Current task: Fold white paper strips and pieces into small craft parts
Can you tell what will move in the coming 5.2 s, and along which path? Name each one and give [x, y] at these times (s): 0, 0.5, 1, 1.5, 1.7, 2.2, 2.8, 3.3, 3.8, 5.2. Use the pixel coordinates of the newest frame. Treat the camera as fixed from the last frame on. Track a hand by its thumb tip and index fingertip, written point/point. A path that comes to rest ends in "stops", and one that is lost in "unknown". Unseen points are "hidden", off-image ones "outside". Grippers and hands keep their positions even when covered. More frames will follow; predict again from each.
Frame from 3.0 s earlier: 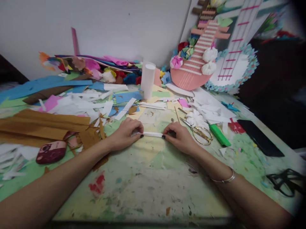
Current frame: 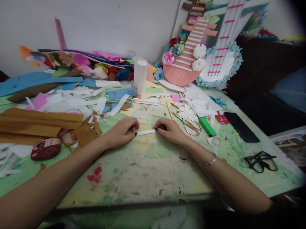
folded white paper strip: [146, 132] [150, 131] [149, 130] [148, 132] [150, 131] [153, 131] [150, 131] [147, 129] [134, 117] [145, 128]
folded white paper strip: [146, 103] [146, 103] [146, 103] [146, 103] [146, 103] [146, 103] [146, 103] [144, 101] [160, 115] [149, 128]
left hand: [134, 132]/[136, 131] [138, 131]/[148, 134] [143, 138]/[147, 133] [140, 144]/[146, 135] [140, 143]/[149, 133] [140, 142]/[150, 131] [146, 134]/[147, 132] [142, 131]/[141, 133] [136, 119]/[133, 122] [144, 135]/[142, 136]
right hand: [160, 130]/[155, 130] [161, 130]/[155, 130] [153, 137]/[152, 136] [155, 142]/[151, 132] [159, 139]/[156, 130] [162, 115]/[157, 114] [144, 102]/[147, 105] [145, 102]/[145, 104] [161, 117]/[156, 113] [143, 136]/[152, 132]

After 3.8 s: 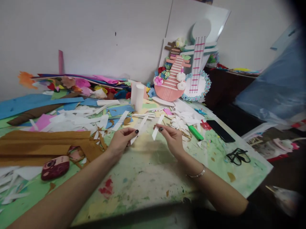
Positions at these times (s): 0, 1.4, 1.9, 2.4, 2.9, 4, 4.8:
folded white paper strip: [139, 129] [148, 138] [149, 138] [150, 136] [152, 136] [148, 129] [148, 130]
folded white paper strip: [158, 127] [149, 138] [148, 138] hidden hidden hidden hidden
left hand: [142, 131]/[137, 134] [149, 144]/[146, 145] [148, 144]/[147, 145] [149, 144]/[149, 145] [147, 143]/[148, 144] [141, 134]/[135, 129] [141, 134]/[138, 132]
right hand: [161, 127]/[157, 125] [148, 145]/[154, 141] [150, 144]/[154, 142] [150, 143]/[155, 140] [157, 134]/[153, 125] [158, 132]/[159, 128] [157, 133]/[159, 130]

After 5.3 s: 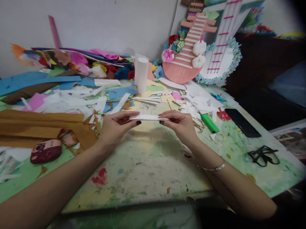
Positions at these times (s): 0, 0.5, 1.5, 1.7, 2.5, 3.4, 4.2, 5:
folded white paper strip: [149, 118] [149, 119] [149, 118] [148, 119] [147, 122] [148, 122] [147, 128] [147, 126]
left hand: [140, 121]/[137, 113] [140, 121]/[138, 116] [140, 119]/[138, 115] [139, 119]/[137, 117] [140, 124]/[137, 119] [141, 123]/[139, 121] [140, 131]/[141, 129] [137, 126]/[146, 126]
right hand: [161, 121]/[160, 120] [160, 122]/[157, 117] [161, 121]/[157, 119] [160, 121]/[157, 120] [159, 123]/[156, 122] [159, 122]/[158, 120] [158, 127]/[154, 127] [157, 124]/[154, 123]

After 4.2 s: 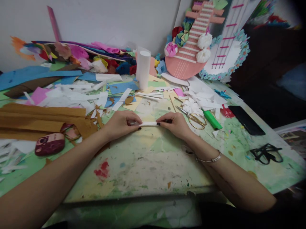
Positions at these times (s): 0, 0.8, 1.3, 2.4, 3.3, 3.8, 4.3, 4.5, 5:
folded white paper strip: [149, 124] [149, 122] [150, 123] [147, 134] [145, 126] [143, 120] [131, 109] [129, 104] [134, 113]
creased white paper strip: [150, 95] [150, 95] [150, 95] [150, 95] [150, 95] [145, 94] [149, 103] [150, 117] [157, 122]
small stack of white paper strips: [149, 97] [149, 97] [149, 97] [149, 97] [149, 97] [144, 95] [146, 104] [147, 119] [156, 127]
left hand: [141, 126]/[142, 125] [139, 121]/[147, 121] [142, 123]/[147, 123] [148, 135]/[150, 137] [145, 126]/[145, 126] [143, 121]/[143, 121] [134, 107]/[133, 108] [131, 104]/[129, 104] [139, 112]/[130, 106]
right hand: [160, 123]/[156, 122] [159, 120]/[155, 119] [158, 122]/[155, 119] [153, 132]/[149, 134] [151, 100]/[149, 94] [151, 94]/[150, 97] [153, 102]/[154, 104] [155, 115]/[156, 118] [169, 116]/[165, 117]

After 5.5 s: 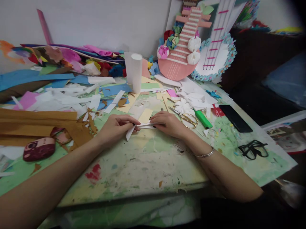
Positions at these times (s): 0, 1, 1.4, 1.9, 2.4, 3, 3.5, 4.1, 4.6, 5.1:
folded white paper strip: [131, 130] [129, 126] [127, 123] [127, 123] [127, 123] [124, 114] [137, 108] [135, 118] [132, 119] [130, 116]
creased white paper strip: [147, 125] [144, 121] [143, 117] [143, 124] [144, 124] [147, 109] [146, 102] [143, 114] [143, 117] [143, 118]
left hand: [138, 125]/[140, 125] [133, 120]/[137, 118] [131, 118]/[133, 113] [131, 119]/[134, 115] [132, 119]/[135, 116] [127, 113]/[129, 108] [143, 104]/[143, 103] [141, 112]/[143, 110] [141, 114]/[143, 111] [138, 112]/[138, 109]
right hand: [155, 123]/[150, 125] [152, 120]/[149, 123] [154, 120]/[149, 123] [152, 123]/[148, 124] [153, 121]/[148, 123] [155, 114]/[155, 112] [148, 103]/[148, 102] [144, 115]/[145, 113] [144, 118]/[144, 118] [145, 121]/[143, 119]

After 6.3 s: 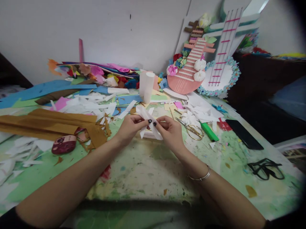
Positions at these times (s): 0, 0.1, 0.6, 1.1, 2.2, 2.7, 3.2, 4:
folded white paper strip: [146, 125] [144, 126] [145, 128] [143, 127] [142, 123] [141, 121] stops
left hand: [152, 122]/[150, 124] [152, 121]/[150, 123] [154, 120]/[152, 124] [151, 119]/[149, 122] [146, 116]/[147, 121] [147, 118]/[146, 120] stops
right hand: [154, 123]/[155, 124] [154, 123]/[155, 124] [158, 125]/[151, 120] [153, 127]/[148, 119] [152, 125]/[149, 122] [150, 127]/[152, 123] [150, 128]/[150, 124] [149, 127]/[146, 126]

